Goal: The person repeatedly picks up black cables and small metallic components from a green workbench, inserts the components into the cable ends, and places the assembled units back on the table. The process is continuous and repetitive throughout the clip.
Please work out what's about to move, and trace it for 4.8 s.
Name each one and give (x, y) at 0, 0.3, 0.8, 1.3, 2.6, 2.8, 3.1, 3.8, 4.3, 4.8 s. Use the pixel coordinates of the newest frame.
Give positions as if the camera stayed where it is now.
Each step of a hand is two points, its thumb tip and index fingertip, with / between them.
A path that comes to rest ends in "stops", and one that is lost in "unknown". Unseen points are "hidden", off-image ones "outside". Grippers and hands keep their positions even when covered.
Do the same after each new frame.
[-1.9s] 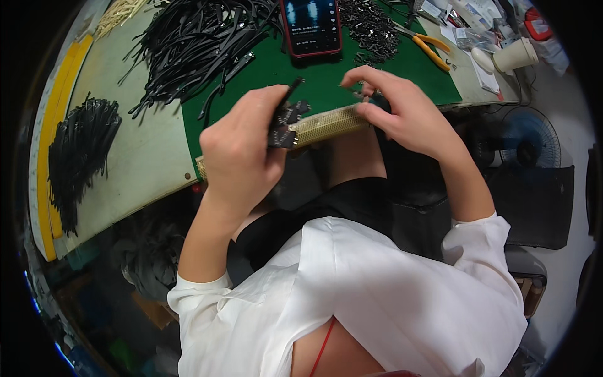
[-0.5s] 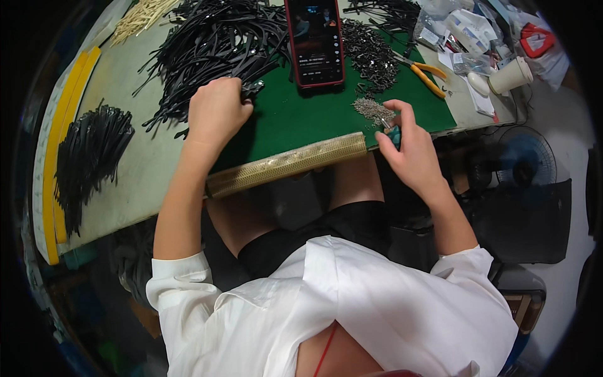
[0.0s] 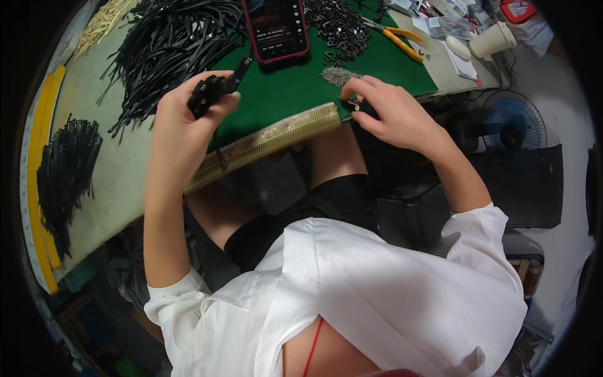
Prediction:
bunch of black plastic strips with metal ends: (211, 94) (218, 101) (214, 100) (243, 112) (204, 44) (213, 44) (199, 60) (179, 97) (207, 89) (220, 106)
teal-handled screwdriver: (364, 109) (364, 110) (348, 103) (328, 108) (341, 114) (354, 109) (358, 109) (372, 108) (366, 109) (357, 102)
left hand: (230, 97)/(229, 82) (241, 102)/(237, 95) (232, 104)/(230, 82) (257, 104)/(250, 84) (200, 50)/(190, 49) (199, 58)/(193, 57) (191, 68)/(183, 64) (209, 97)/(202, 94) (231, 93)/(230, 70) (248, 101)/(239, 86)
right hand: (358, 112)/(350, 97) (359, 111)/(351, 96) (355, 111)/(343, 94) (312, 118)/(295, 92) (319, 121)/(329, 82) (333, 114)/(341, 80) (339, 112)/(344, 84) (364, 111)/(358, 93) (361, 110)/(353, 95) (359, 105)/(347, 88)

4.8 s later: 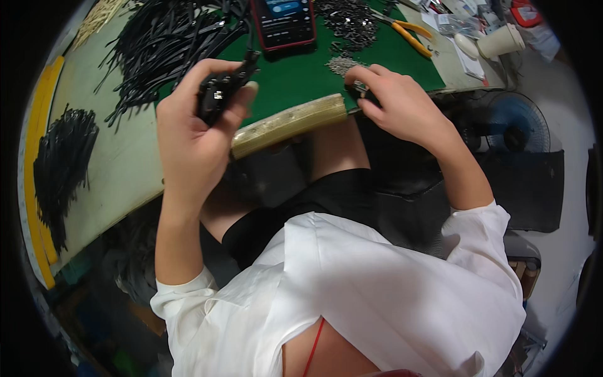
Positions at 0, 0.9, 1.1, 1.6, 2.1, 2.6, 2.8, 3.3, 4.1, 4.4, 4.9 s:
bunch of black plastic strips with metal ends: (220, 93) (261, 119) (254, 87) (226, 34) (187, 65) (177, 61) (183, 63) (255, 106) (265, 101) (206, 31) (204, 38)
teal-handled screwdriver: (364, 95) (309, 113) (299, 110) (370, 95) (377, 97) (375, 99) (374, 98) (347, 100) (297, 108) (325, 111) (380, 94)
left hand: (251, 88)/(242, 73) (251, 118)/(255, 88) (236, 96)/(235, 72) (219, 44)/(212, 42) (209, 50)/(202, 37) (217, 54)/(214, 42) (226, 55)/(214, 37) (253, 93)/(252, 67) (246, 109)/(246, 83) (206, 42)/(196, 35) (197, 44)/(189, 40)
right hand: (365, 98)/(353, 80) (284, 113)/(293, 77) (280, 122)/(294, 68) (351, 96)/(357, 64) (368, 101)/(362, 79) (368, 101)/(362, 85) (366, 99)/(359, 82) (331, 106)/(309, 74) (277, 119)/(289, 65) (304, 120)/(315, 69) (374, 98)/(371, 74)

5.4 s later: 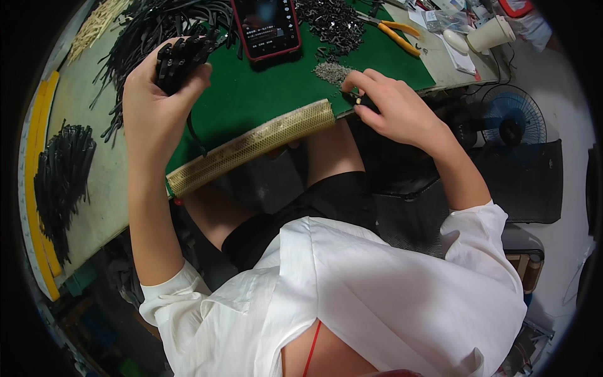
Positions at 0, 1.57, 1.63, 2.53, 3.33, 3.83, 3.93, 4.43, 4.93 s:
bunch of black plastic strips with metal ends: (181, 62) (203, 84) (201, 83) (242, 130) (256, 100) (215, 36) (209, 32) (142, 11) (149, 76)
teal-handled screwdriver: (366, 102) (350, 100) (347, 97) (311, 142) (293, 115) (363, 109) (374, 100) (361, 102) (350, 95)
left hand: (207, 65)/(203, 61) (226, 85)/(219, 61) (227, 82)/(220, 59) (233, 126)/(233, 94) (231, 111)/(232, 99) (210, 54)/(198, 48) (203, 50)/(192, 42) (166, 14)/(165, 9) (179, 73)/(172, 49)
right hand: (362, 105)/(349, 89) (350, 102)/(341, 86) (346, 102)/(336, 86) (280, 123)/(256, 95) (277, 121)/(283, 73) (340, 108)/(348, 73) (357, 100)/(362, 70) (357, 106)/(346, 89) (348, 102)/(338, 86)

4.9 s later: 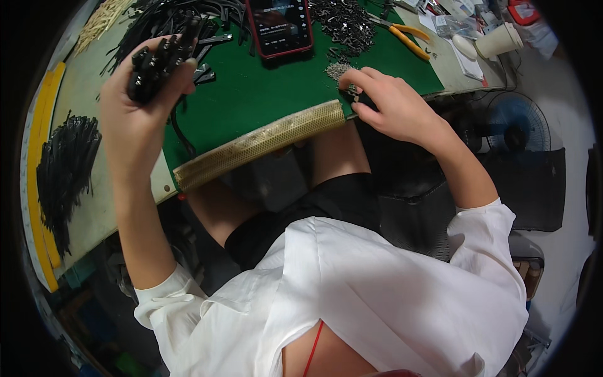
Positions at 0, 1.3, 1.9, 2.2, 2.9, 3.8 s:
bunch of black plastic strips with metal ends: (160, 68) (263, 137) (192, 108) (196, 80) (187, 87) (207, 99)
teal-handled screwdriver: (360, 96) (327, 140) (308, 130) (340, 127) (362, 99) (363, 98)
left hand: (191, 66)/(184, 42) (266, 127)/(258, 90) (194, 113)/(181, 83) (179, 94)/(181, 74) (208, 88)/(203, 63) (241, 97)/(228, 78)
right hand: (358, 103)/(348, 86) (304, 110)/(283, 92) (289, 141)/(295, 87) (316, 134)/(320, 94) (359, 104)/(352, 88) (360, 97)/(353, 81)

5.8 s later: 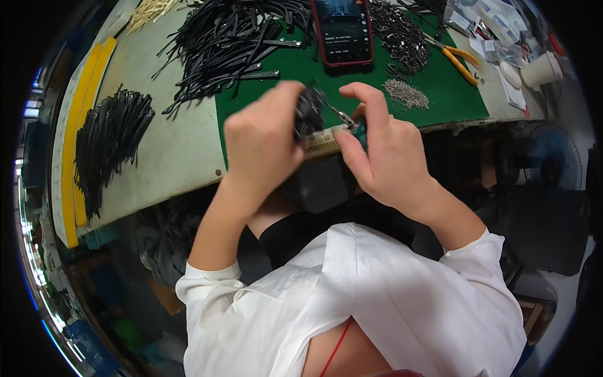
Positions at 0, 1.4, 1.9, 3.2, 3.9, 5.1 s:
bunch of black plastic strips with metal ends: (309, 111) (265, 111) (264, 76) (289, 91) (278, 99) (306, 159)
teal-handled screwdriver: (358, 133) (412, 114) (413, 119) (408, 113) (396, 105) (373, 161)
left hand: (284, 111)/(289, 83) (293, 117)/(290, 112) (292, 81)/(286, 72) (316, 96)/(308, 74) (302, 103)/(293, 86) (319, 134)/(301, 98)
right hand: (341, 133)/(353, 91) (412, 121)/(408, 100) (409, 124)/(404, 107) (403, 115)/(399, 98) (398, 109)/(389, 93) (353, 130)/(327, 117)

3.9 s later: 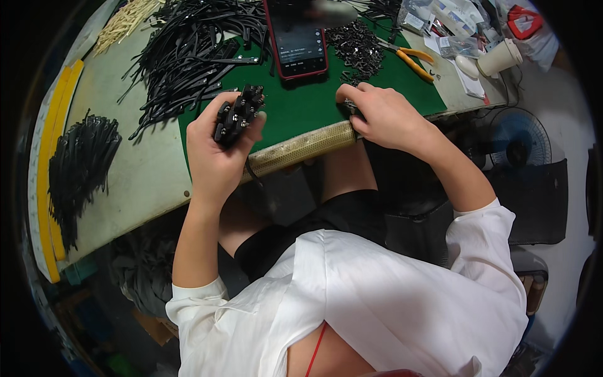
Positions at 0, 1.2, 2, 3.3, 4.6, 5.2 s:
bunch of black plastic strips with metal ends: (238, 116) (269, 171) (255, 49) (220, 109) (284, 160) (281, 129)
teal-handled screwdriver: (353, 110) (332, 165) (329, 123) (376, 119) (339, 160) (315, 138)
left hand: (262, 118)/(253, 102) (279, 146)/(260, 113) (252, 61)/(250, 34) (250, 126)/(242, 111) (290, 143)/(276, 116) (261, 134)/(262, 104)
right hand: (356, 115)/(346, 100) (310, 138)/(285, 129) (307, 125)/(311, 96) (372, 123)/(366, 108) (322, 142)/(295, 118) (297, 145)/(305, 96)

